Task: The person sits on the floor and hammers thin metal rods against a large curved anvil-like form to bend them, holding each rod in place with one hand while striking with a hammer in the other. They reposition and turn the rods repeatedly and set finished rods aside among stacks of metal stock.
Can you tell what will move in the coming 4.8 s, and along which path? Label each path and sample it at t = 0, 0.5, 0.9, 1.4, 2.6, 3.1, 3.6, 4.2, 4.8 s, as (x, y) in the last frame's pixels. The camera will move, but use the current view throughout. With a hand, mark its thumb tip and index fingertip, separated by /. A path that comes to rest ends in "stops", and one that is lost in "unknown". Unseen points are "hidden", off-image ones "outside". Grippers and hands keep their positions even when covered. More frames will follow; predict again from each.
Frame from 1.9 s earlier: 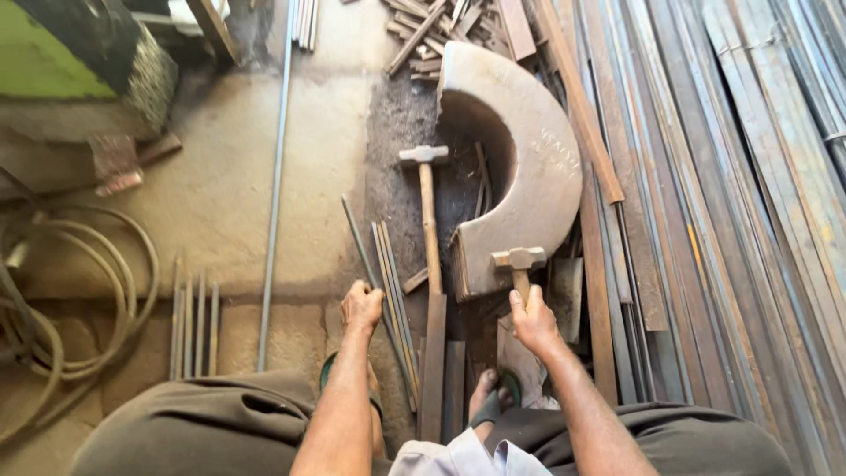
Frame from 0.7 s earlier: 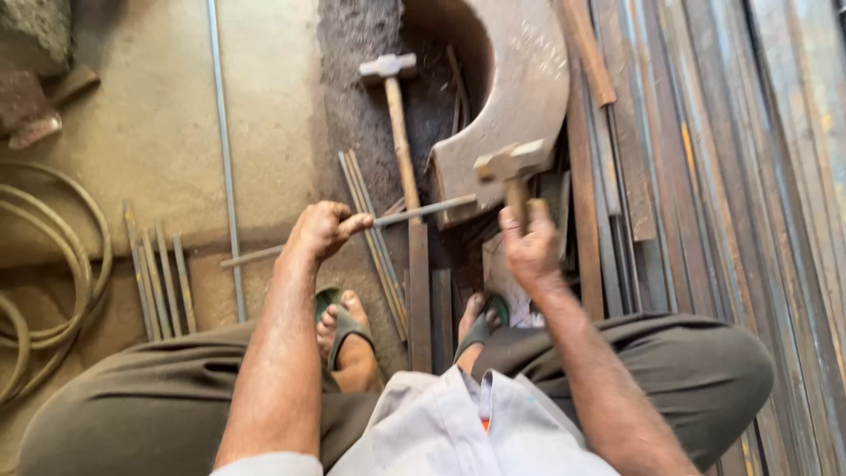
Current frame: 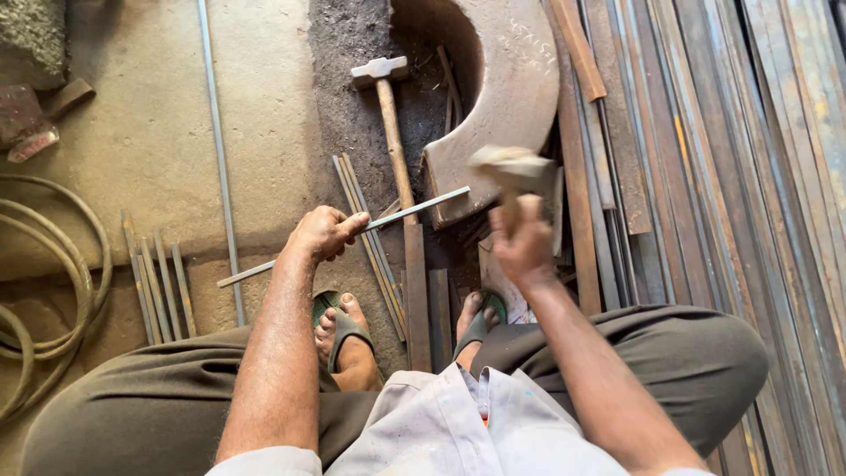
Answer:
short wooden-handled hammer: (512, 185) (501, 201) hidden hidden (503, 202) (504, 195) (500, 99) (534, 109) (506, 188)
thin square metal rod: (345, 237) (455, 212) (538, 158) (541, 160) (451, 155) (457, 131) (456, 140) (459, 136) (500, 155)
left hand: (366, 217)/(348, 244) (455, 205)/(460, 221) (530, 172)/(546, 173) (533, 168)/(550, 170) (428, 200)/(440, 175) (424, 188)/(433, 152) (424, 194)/(429, 158) (429, 196)/(433, 161) (492, 184)/(509, 181)
right hand: (498, 208)/(513, 204) (495, 214)/(491, 229) (496, 224)/(495, 236) (494, 225)/(491, 236) (496, 221)/(496, 236) (507, 205)/(496, 217) (497, 111)/(508, 107) (520, 146)/(521, 157) (478, 222)/(475, 226)

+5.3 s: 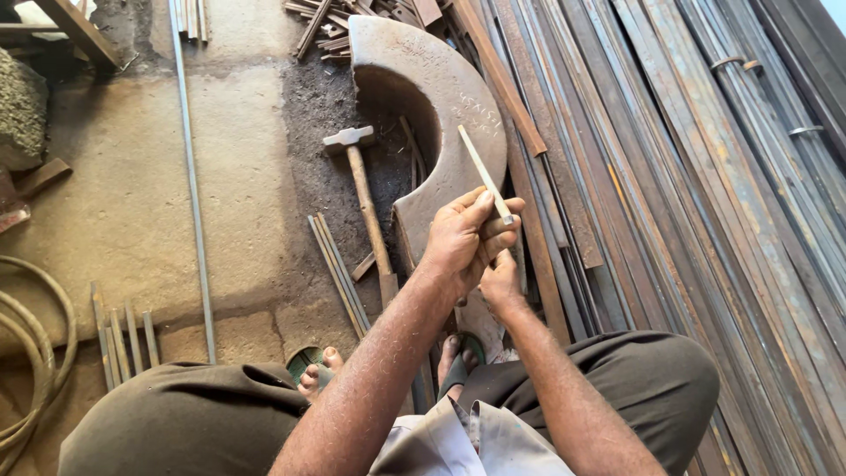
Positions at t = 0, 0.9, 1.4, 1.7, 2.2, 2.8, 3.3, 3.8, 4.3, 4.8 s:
short wooden-handled hammer: (468, 238) (463, 241) (468, 217) (506, 118) (465, 238) hidden hidden (459, 244) (461, 223) (450, 231)
thin square metal rod: (485, 175) (424, 187) (429, 180) (430, 184) (431, 184) (489, 163) (488, 159) (450, 183) (510, 197) (406, 244)
left hand: (483, 193)/(504, 195) (400, 244)/(404, 222) (400, 239)/(404, 204) (401, 244)/(404, 210) (410, 245)/(409, 217) (493, 190)/(507, 186) (489, 186)/(510, 183) (455, 229)/(459, 240) (474, 262)/(465, 258) (433, 258)/(432, 245)
right hand: (470, 248)/(478, 233) (459, 258)/(456, 267) (471, 233)/(466, 245) (477, 154)/(489, 146) (456, 257)/(460, 269) (456, 265)/(456, 275) (456, 267)/(456, 281) (451, 247)/(447, 263) (507, 203)/(486, 212) (429, 259)/(423, 238)

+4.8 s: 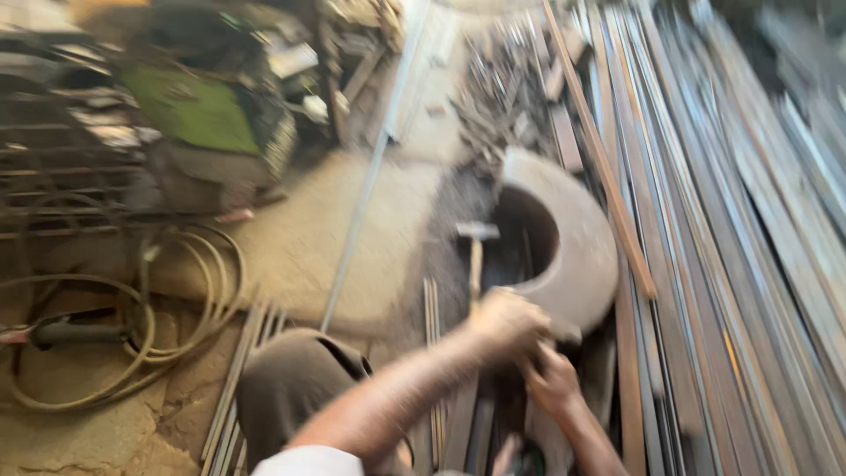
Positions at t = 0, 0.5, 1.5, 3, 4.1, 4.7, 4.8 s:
short wooden-handled hammer: (549, 338) (550, 354) (595, 316) (562, 354) (554, 360) stops
thin square metal rod: (504, 335) (411, 341) (410, 350) (236, 419) hidden hidden hidden
left hand: (527, 354)/(529, 343) (443, 332)/(417, 344) (443, 352)/(411, 351) (256, 434)/(251, 413) (420, 375)/(419, 377) (432, 389)/(423, 380) (434, 384)/(424, 374)
right hand: (521, 356)/(521, 336) (542, 358)/(562, 365) (574, 352)/(583, 350) (543, 381)/(552, 389) (546, 386)/(570, 374) (545, 388)/(573, 373) (544, 385)/(574, 367)

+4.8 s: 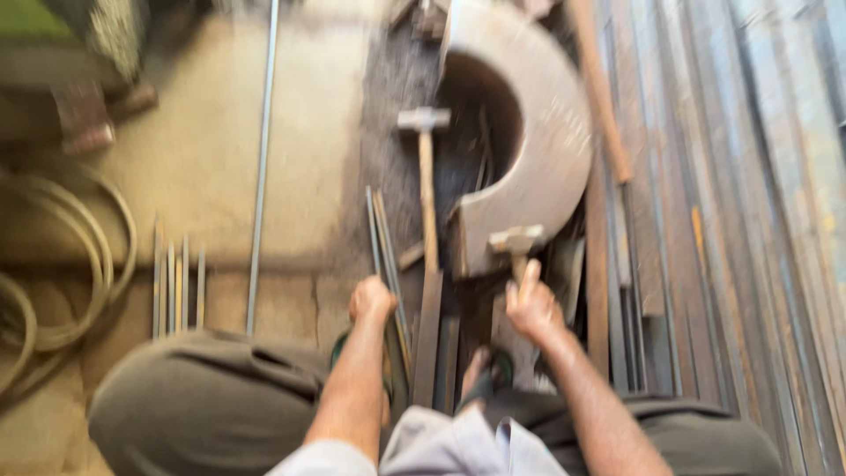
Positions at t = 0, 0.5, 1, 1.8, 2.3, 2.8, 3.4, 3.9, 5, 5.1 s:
short wooden-handled hammer: (518, 254) (510, 250) (544, 272) (507, 258) (518, 249) (517, 267) hidden hidden (520, 268) (520, 272)
thin square metal rod: (383, 284) (392, 199) (362, 278) (363, 274) (365, 275) (464, 258) (577, 239) (575, 239) (479, 204) (478, 204)
left hand: (393, 298)/(381, 288) (388, 209)/(396, 199) (374, 270)/(349, 280) (374, 268)/(345, 278) (377, 271)/(344, 282) (461, 264)/(466, 259) (560, 239)/(578, 240) (556, 242)/(578, 239) (457, 213)/(448, 224) (456, 213)/(447, 226)
right hand: (507, 283)/(538, 259) (500, 276)/(523, 261) (539, 282)/(536, 294) (503, 273)/(514, 280) (512, 269)/(526, 267) (509, 281)/(504, 295) (512, 289)/(506, 303) (508, 290)/(505, 303) (529, 285)/(512, 289) (526, 287)/(509, 292)

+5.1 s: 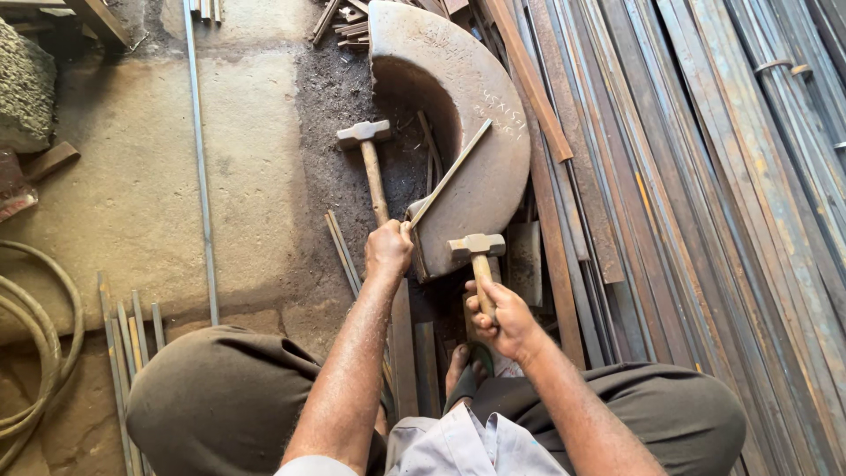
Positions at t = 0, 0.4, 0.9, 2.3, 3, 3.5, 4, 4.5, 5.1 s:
short wooden-handled hammer: (481, 264) (521, 140) (501, 124) (486, 272) (483, 258) (481, 246) (529, 147) (502, 128) (489, 250)
thin square metal rod: (426, 206) (424, 214) (432, 214) (500, 171) (506, 174) (435, 195) (441, 198) (439, 204) (479, 207)
left hand: (408, 218)/(402, 232) (410, 225)/(403, 237) (415, 227)/(407, 240) (493, 188)/(513, 185) (499, 185)/(521, 190) (411, 244)/(412, 217) (416, 256)/(416, 222) (416, 263)/(414, 227) (473, 223)/(495, 222)
right hand: (489, 278)/(474, 286) (517, 189)/(511, 188) (486, 165)/(501, 160) (475, 268)/(470, 282) (477, 270)/(471, 285) (486, 259)/(472, 267) (506, 187)/(515, 183) (486, 156)/(504, 151) (482, 264)/(477, 277)

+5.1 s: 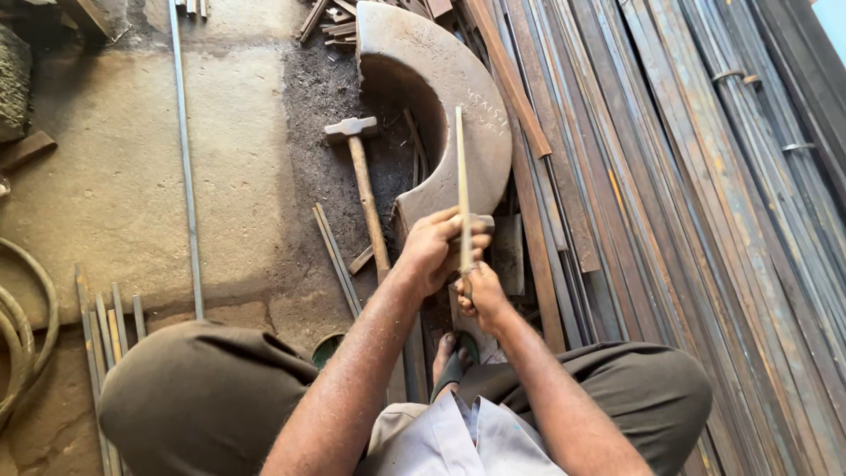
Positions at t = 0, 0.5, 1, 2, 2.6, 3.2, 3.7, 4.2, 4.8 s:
short wooden-handled hammer: (473, 241) (468, 265) (469, 263) (468, 237) (466, 235) (502, 120) (474, 213) (466, 276) (466, 277)
thin square metal rod: (464, 198) (482, 153) (480, 154) (495, 192) (380, 235) (380, 236) (394, 230) (483, 209) (474, 203)
left hand: (458, 213)/(479, 213) (485, 177)/(500, 174) (481, 180)/(500, 173) (449, 205)/(438, 177) (387, 221)/(379, 235) (387, 227)/(378, 241) (399, 223)/(390, 239) (476, 213)/(489, 214) (459, 208)/(479, 210)
right hand: (466, 255)/(462, 268) (462, 256)/(458, 272) (462, 258)/(460, 273) (522, 187)/(503, 186) (462, 253)/(462, 261) (486, 163)/(495, 165) (472, 231)/(471, 242) (466, 255)/(460, 268) (466, 255)/(459, 273)

